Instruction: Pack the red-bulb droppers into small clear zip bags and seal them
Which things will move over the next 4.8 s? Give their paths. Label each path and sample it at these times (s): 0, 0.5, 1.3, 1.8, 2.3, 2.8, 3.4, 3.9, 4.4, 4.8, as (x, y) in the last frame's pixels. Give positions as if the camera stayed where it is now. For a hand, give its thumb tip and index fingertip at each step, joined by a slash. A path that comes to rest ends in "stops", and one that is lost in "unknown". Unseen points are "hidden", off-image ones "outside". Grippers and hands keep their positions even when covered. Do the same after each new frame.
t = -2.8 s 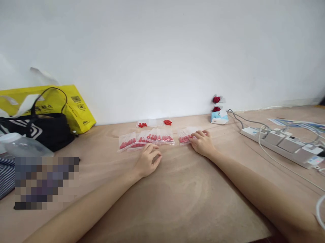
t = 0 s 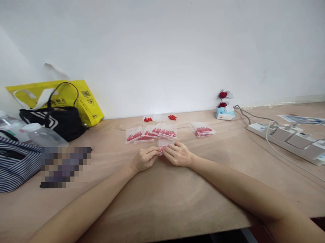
clear zip bag of red-bulb droppers: (166, 146) (165, 147) (165, 148) (165, 146) (164, 145) (165, 145) (165, 144) (165, 146) (170, 150) (182, 127)
left hand: (159, 155)/(162, 156) (158, 155)/(161, 157) (154, 154)/(156, 154) (161, 155)/(165, 154) (159, 152)/(162, 152) (165, 152)/(168, 151) (166, 153)/(167, 154) (157, 153)/(157, 154) (155, 148)/(158, 145) (163, 139)/(162, 131)
right hand: (164, 153)/(165, 154) (167, 153)/(169, 154) (177, 156)/(176, 150) (173, 151)/(174, 152) (175, 150)/(175, 151) (173, 150)/(173, 151) (172, 151)/(173, 153) (176, 151)/(176, 153) (179, 154)/(173, 154) (186, 132)/(183, 131)

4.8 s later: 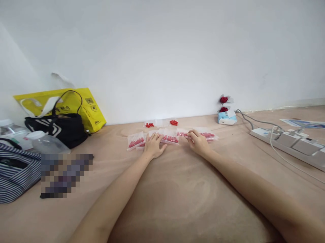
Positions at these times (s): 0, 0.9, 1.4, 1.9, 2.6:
clear zip bag of red-bulb droppers: (206, 133) (204, 135) (180, 144) (168, 158) (165, 155)
left hand: (165, 145)/(164, 136) (154, 154)/(156, 149) (156, 156)/(158, 146) (158, 164)/(164, 163) (157, 165)/(160, 165)
right hand: (188, 138)/(186, 137) (200, 138)/(199, 134) (179, 145)/(176, 143) (174, 161)/(168, 157) (176, 159)/(174, 160)

